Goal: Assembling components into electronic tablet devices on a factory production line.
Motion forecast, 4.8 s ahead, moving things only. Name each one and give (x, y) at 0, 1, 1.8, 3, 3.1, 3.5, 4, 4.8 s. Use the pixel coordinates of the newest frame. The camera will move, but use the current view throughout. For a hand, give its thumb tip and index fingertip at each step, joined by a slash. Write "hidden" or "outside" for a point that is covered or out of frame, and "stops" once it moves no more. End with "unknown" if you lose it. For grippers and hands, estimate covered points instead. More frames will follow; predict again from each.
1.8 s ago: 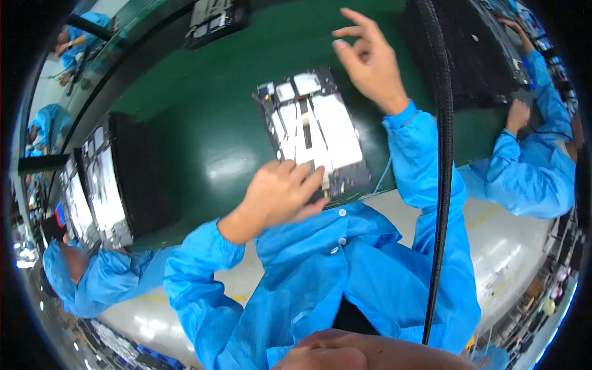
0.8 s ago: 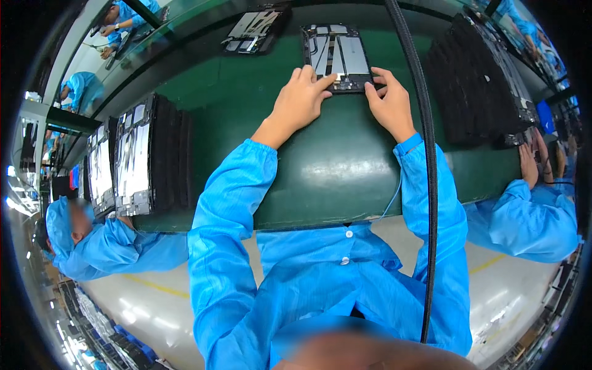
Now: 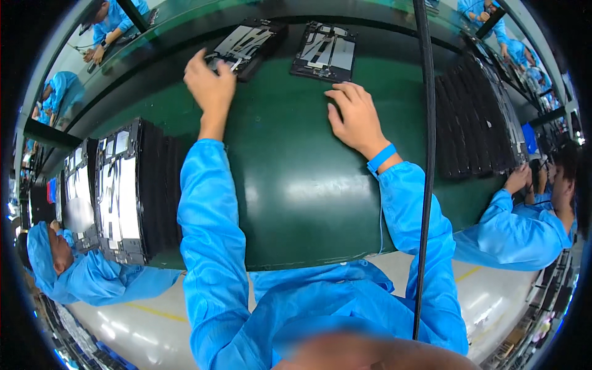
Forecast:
open tablet assembly with black frame: (243, 48) (215, 53) (181, 72) stops
small stack of open tablet assemblies: (121, 192) (121, 192) (121, 192) (158, 191) (177, 183) (330, 186) (330, 196) (333, 204)
left hand: (220, 62)/(202, 49) (184, 74)/(169, 75) (261, 141)/(257, 126) (171, 281)/(156, 277) (177, 284)/(162, 277) (271, 153)/(265, 131) (289, 147)/(290, 130) (272, 165)/(280, 155)
right hand: (331, 107)/(328, 93) (257, 43)/(262, 34) (243, 102)/(238, 94) (198, 90)/(197, 57) (226, 86)/(224, 55) (345, 129)/(339, 109) (344, 139)/(343, 126) (346, 161)/(348, 152)

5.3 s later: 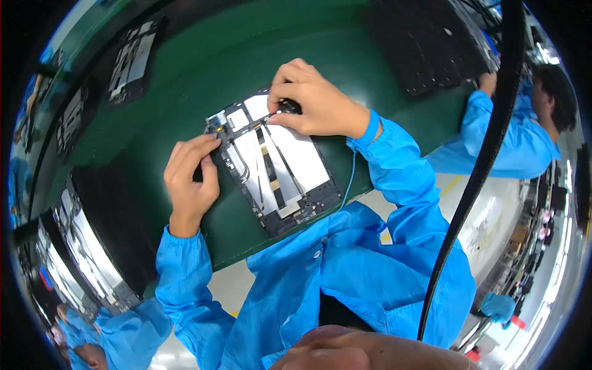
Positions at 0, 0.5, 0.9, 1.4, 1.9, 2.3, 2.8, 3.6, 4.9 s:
left hand: (204, 154)/(215, 141) (208, 144)/(217, 132) (275, 115)/(287, 108) (308, 113)/(323, 108) (210, 144)/(219, 127) (200, 169)/(210, 153) (210, 169)/(221, 156) (205, 171)/(218, 159) (210, 182)/(221, 166)
right hand: (277, 119)/(280, 110) (247, 123)/(250, 104) (237, 101)/(243, 84) (266, 94)/(274, 80) (267, 122)/(266, 102) (297, 125)/(289, 110) (269, 138)/(265, 129) (277, 110)/(270, 110) (283, 106)/(271, 110)

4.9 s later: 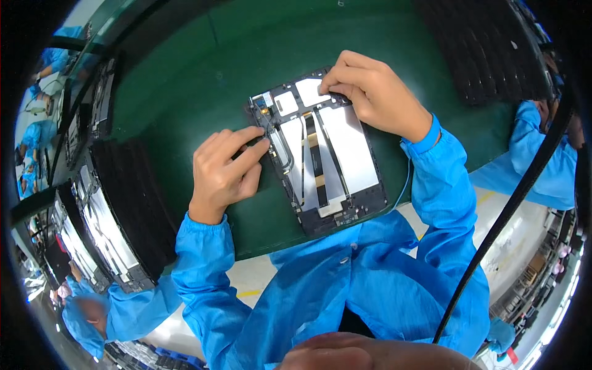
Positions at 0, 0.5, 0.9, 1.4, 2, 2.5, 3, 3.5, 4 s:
left hand: (247, 158)/(262, 142) (247, 150)/(259, 137) (262, 146)/(267, 130) (254, 142)/(264, 133) (260, 143)/(265, 134) (263, 144)/(268, 133) (256, 142)/(265, 131) (275, 137)/(307, 128) (287, 153)/(303, 150)
right hand: (343, 83)/(329, 86) (349, 94)/(337, 100) (348, 101)/(336, 107) (354, 112)/(346, 119) (350, 115)/(346, 122) (352, 112)/(346, 113) (347, 105)/(342, 101) (340, 96)/(335, 86) (341, 98)/(335, 82)

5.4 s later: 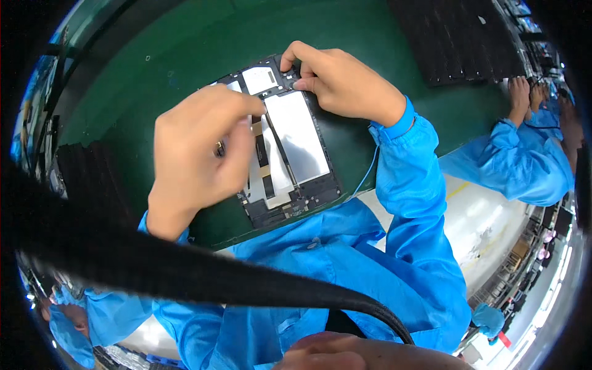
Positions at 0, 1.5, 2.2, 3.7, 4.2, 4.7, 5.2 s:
left hand: (231, 118)/(246, 109) (251, 123)/(276, 96) (262, 126)/(279, 98) (257, 128)/(279, 102) (254, 128)/(277, 102) (256, 130)/(279, 102) (260, 128)/(280, 102)
right hand: (297, 83)/(288, 66) (296, 83)/(285, 64) (288, 79)/(281, 63) (270, 77)/(288, 75) (287, 95)/(254, 56) (288, 98)/(251, 69) (292, 98)/(254, 75)

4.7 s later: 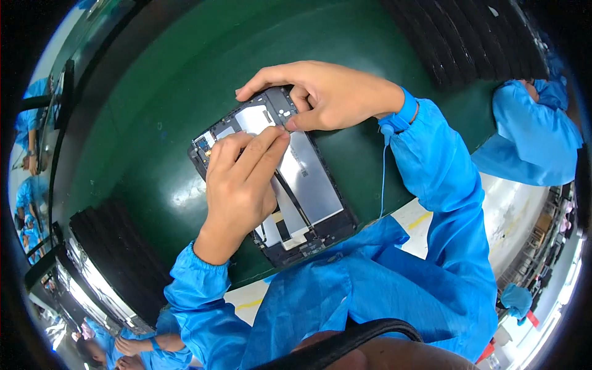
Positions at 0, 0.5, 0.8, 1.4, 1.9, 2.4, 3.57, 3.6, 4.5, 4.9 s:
left hand: (262, 166)/(281, 135) (266, 164)/(283, 134) (268, 162)/(284, 134) (210, 206)/(213, 189) (211, 189)/(216, 174) (215, 190)/(218, 170) (244, 240)/(247, 229) (244, 241)/(248, 229) (247, 238)/(252, 227) (246, 235)/(249, 226)
right hand: (291, 126)/(244, 101) (296, 127)/(249, 107) (298, 125)/(257, 108) (298, 124)/(259, 101) (297, 124)/(259, 99) (294, 120)/(258, 101) (265, 200)/(252, 203) (265, 199)/(253, 202) (255, 192)/(243, 194) (253, 196)/(242, 193)

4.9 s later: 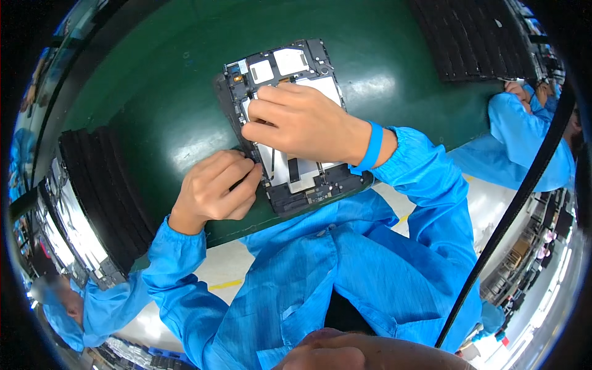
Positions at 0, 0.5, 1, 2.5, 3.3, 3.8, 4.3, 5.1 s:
left hand: (247, 183)/(255, 169) (243, 161)/(251, 151) (241, 160)/(253, 149) (242, 154)/(250, 146) (232, 131)/(241, 123) (227, 116)/(236, 108) (226, 119)/(237, 103) (236, 129)/(242, 103)
right hand: (265, 138)/(257, 131) (268, 129)/(262, 123) (274, 128)/(264, 118) (265, 124)/(258, 114) (250, 97)/(245, 89) (249, 87)/(241, 83) (250, 83)/(242, 71) (236, 88)/(230, 83)

